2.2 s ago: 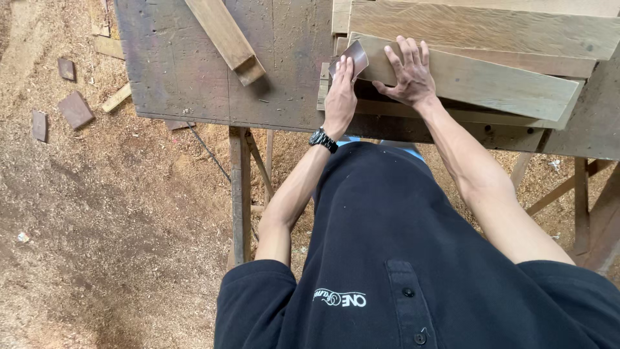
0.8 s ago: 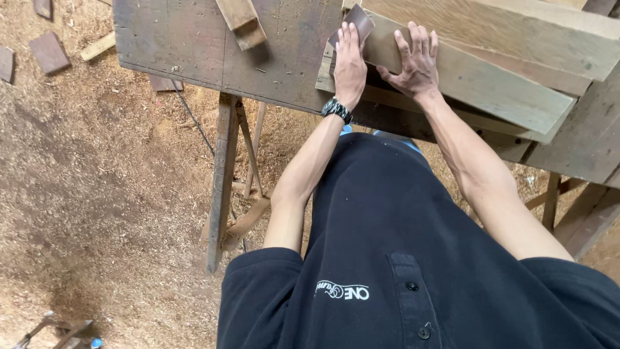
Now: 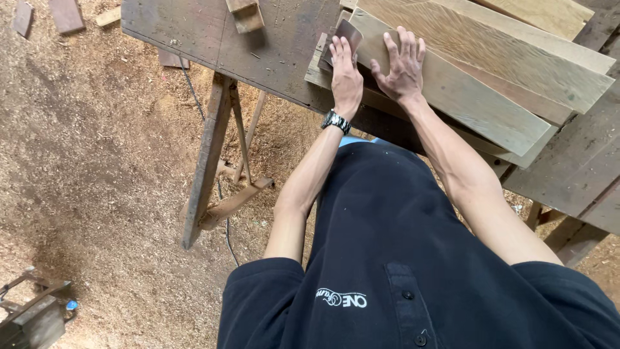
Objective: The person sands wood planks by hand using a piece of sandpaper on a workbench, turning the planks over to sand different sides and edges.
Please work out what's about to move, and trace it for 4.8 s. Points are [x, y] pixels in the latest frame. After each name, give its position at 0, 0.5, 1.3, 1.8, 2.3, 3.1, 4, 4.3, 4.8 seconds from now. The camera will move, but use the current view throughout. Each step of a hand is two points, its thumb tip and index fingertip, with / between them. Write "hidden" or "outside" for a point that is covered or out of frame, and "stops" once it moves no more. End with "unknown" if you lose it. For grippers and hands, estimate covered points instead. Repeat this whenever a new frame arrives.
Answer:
dark brown sandpaper sheet: [342, 43] [333, 45] [337, 31] [337, 29] [336, 25] [336, 45] [330, 35] [327, 30] [320, 40]
pale grey-tan wood plank: [447, 82] [440, 77] [441, 74] [439, 75] [438, 78] [436, 89] [429, 82] [431, 80] [428, 76]
left hand: [350, 62]/[342, 39] [342, 52]/[333, 36] [346, 44]/[335, 23] [346, 42]/[336, 23] [346, 33]/[340, 19] [342, 60]/[339, 38] [335, 53]/[334, 31] [333, 42]/[330, 21] [332, 48]/[323, 28]
right hand: [373, 63]/[389, 34] [378, 60]/[387, 32] [377, 56]/[385, 28] [380, 56]/[385, 30] [383, 53]/[385, 30] [381, 58]/[382, 37] [373, 56]/[375, 34] [371, 54]/[373, 32] [368, 51]/[372, 28]

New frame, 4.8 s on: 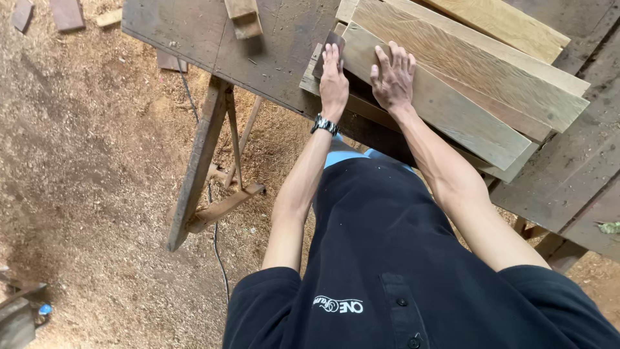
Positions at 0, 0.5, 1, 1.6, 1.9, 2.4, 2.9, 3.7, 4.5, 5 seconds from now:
dark brown sandpaper sheet: [329, 54] [327, 53] [341, 58] [344, 44] [354, 27] [351, 35] [343, 42] [357, 62] [394, 106] [411, 171]
pale grey-tan wood plank: [433, 96] [417, 97] [411, 91] [417, 92] [425, 91] [421, 91] [427, 90] [431, 93] [393, 134] [393, 134]
left hand: [340, 62]/[333, 43] [343, 59]/[328, 42] [351, 73]/[345, 50] [353, 58]/[352, 38] [363, 38]/[361, 16] [352, 52]/[358, 28] [341, 59]/[353, 34] [356, 74]/[362, 50] [394, 123]/[404, 103] [384, 152]/[400, 132]
right hand: [376, 68]/[381, 46] [377, 67]/[381, 46] [375, 67]/[379, 46] [379, 67]/[381, 47] [380, 69]/[382, 50] [381, 68]/[382, 49] [382, 66]/[388, 43] [393, 63]/[396, 35] [419, 138]/[431, 122] [420, 177]/[441, 170]

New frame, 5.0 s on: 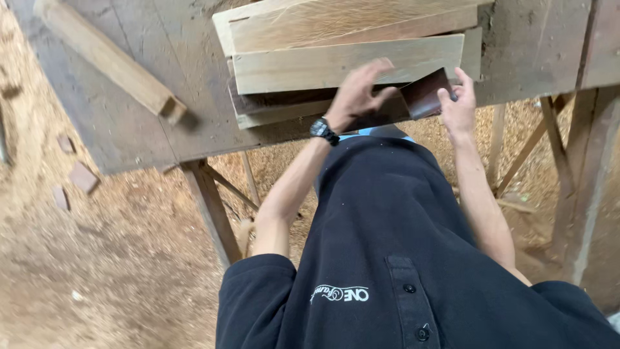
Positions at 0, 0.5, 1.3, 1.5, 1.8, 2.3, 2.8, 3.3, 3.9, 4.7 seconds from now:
dark brown sandpaper sheet: [428, 93] [444, 139] [502, 63] [493, 37] [478, 22] [448, 4] [436, 8] [423, 28] [456, 10] [424, 21]
pale grey-tan wood plank: [349, 64] [387, 64] outside outside [389, 23] [370, 37] [354, 38] [354, 24] [371, 12] outside
left hand: [390, 94]/[391, 67] [365, 94]/[377, 38] [371, 4]/[359, 11] [361, 24]/[356, 39] [351, 54]/[350, 70] [342, 80]/[341, 93] [331, 83]/[339, 82] [317, 79]/[310, 63] [347, 74]/[358, 55] [381, 66]/[402, 43]
right hand: [441, 92]/[456, 72] [456, 146]/[467, 135] [533, 70]/[524, 66] [523, 40]/[511, 41] [511, 16]/[499, 24] outside outside [408, 52]/[424, 26] [448, 25]/[456, 8] [415, 29]/[417, 18]

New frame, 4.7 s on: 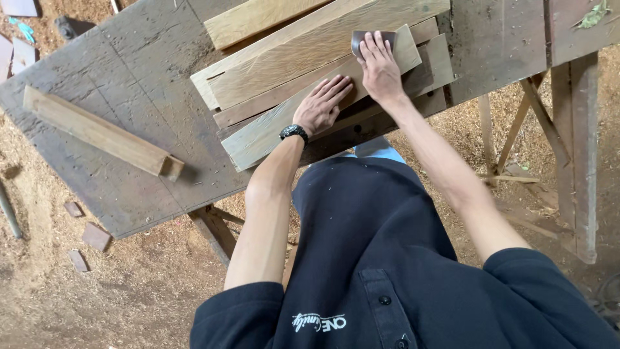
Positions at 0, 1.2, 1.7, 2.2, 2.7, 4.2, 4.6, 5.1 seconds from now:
dark brown sandpaper sheet: [373, 44] [401, 22] [397, 22] [400, 22] [393, 19] [392, 13] [357, 34] [358, 39]
pale grey-tan wood plank: [325, 97] [321, 98] [318, 100] [313, 99] [310, 98] [305, 99] [306, 98] [310, 98]
left hand: [335, 107]/[350, 82] [329, 106]/[345, 85] [326, 106]/[342, 84] [324, 107]/[339, 84] [324, 106]/[337, 83] [322, 103]/[336, 81] [326, 101]/[338, 79] [328, 105]/[328, 92]
right hand: [365, 55]/[365, 40] [387, 36]/[388, 21] [381, 40]/[382, 25] [384, 42]/[383, 25] [378, 37]/[377, 23] [382, 34]/[377, 18] [366, 50]/[350, 40] [359, 52]/[353, 37]

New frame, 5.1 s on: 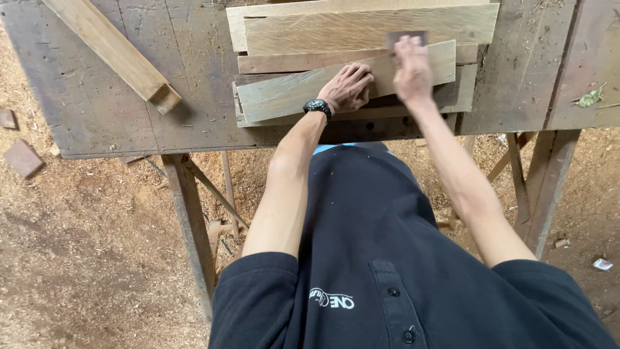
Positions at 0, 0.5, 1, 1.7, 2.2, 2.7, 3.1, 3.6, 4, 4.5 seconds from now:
dark brown sandpaper sheet: [407, 43] [415, 40] [399, 40] [433, 33] [411, 43] [435, 44] [405, 65] [405, 64] [413, 61] [417, 51]
right hand: [404, 55]/[402, 40] [410, 55]/[406, 43] [401, 53]/[395, 44] [419, 51]/[418, 36] [412, 57]/[420, 51] [445, 47]/[450, 35] [418, 84]/[414, 67] [399, 82]/[405, 75] [414, 73]/[413, 66] [426, 62]/[421, 58]

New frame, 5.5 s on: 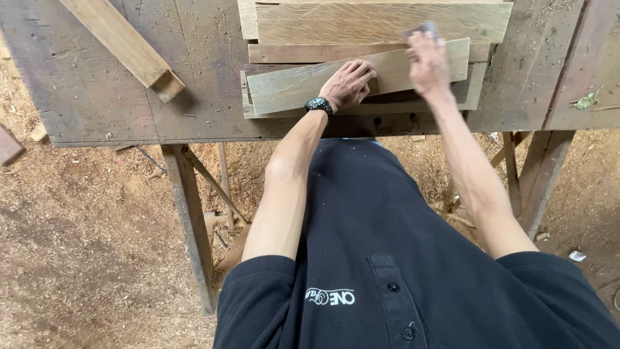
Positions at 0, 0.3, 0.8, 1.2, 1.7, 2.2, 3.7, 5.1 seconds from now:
dark brown sandpaper sheet: [420, 36] [396, 41] [391, 41] [430, 34] [429, 35] [428, 38] [375, 43] [373, 43]
left hand: [364, 87]/[371, 74] [360, 93]/[370, 79] [342, 99]/[354, 83] [339, 93]/[354, 82] [340, 91]/[352, 83] [340, 92]/[350, 83] [339, 89]/[346, 80] [337, 87]/[343, 79]
right hand: [415, 55]/[408, 39] [388, 53]/[392, 40] [381, 53]/[385, 37] [415, 42]/[419, 32] [412, 44]/[416, 32] [410, 48]/[415, 32] [373, 56]/[379, 40] [377, 54]/[372, 51]

